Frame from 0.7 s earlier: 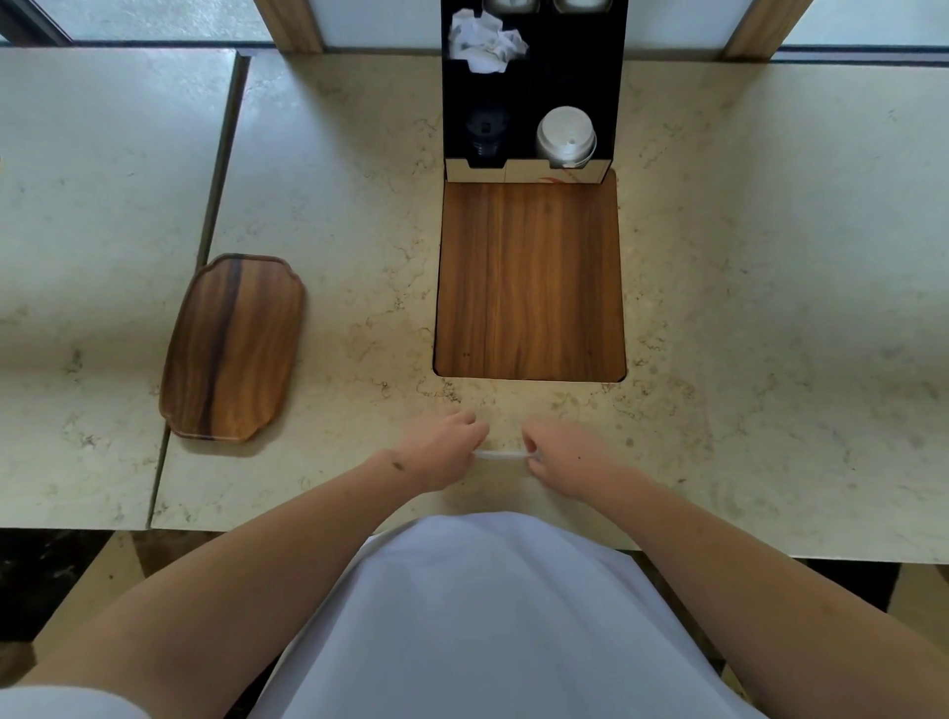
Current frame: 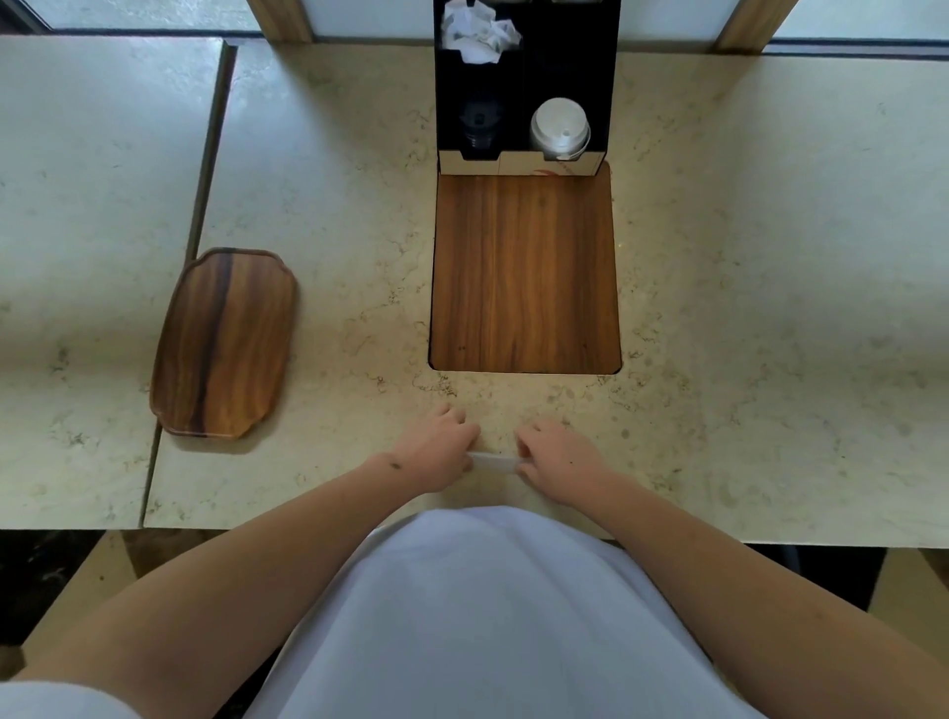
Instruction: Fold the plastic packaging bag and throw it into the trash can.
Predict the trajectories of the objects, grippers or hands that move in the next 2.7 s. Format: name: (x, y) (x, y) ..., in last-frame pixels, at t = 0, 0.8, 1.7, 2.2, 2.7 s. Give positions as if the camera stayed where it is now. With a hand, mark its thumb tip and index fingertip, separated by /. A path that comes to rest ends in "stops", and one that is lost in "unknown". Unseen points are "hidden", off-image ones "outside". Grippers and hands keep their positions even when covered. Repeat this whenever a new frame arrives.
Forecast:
folded translucent plastic bag: (494, 461) (659, 493) outside (887, 651) (805, 582)
left hand: (468, 455)/(465, 446) (623, 464)/(619, 471) outside outside outside
right hand: (517, 462)/(525, 457) (701, 520)/(696, 521) outside (883, 682)/(882, 677) (804, 598)/(801, 599)

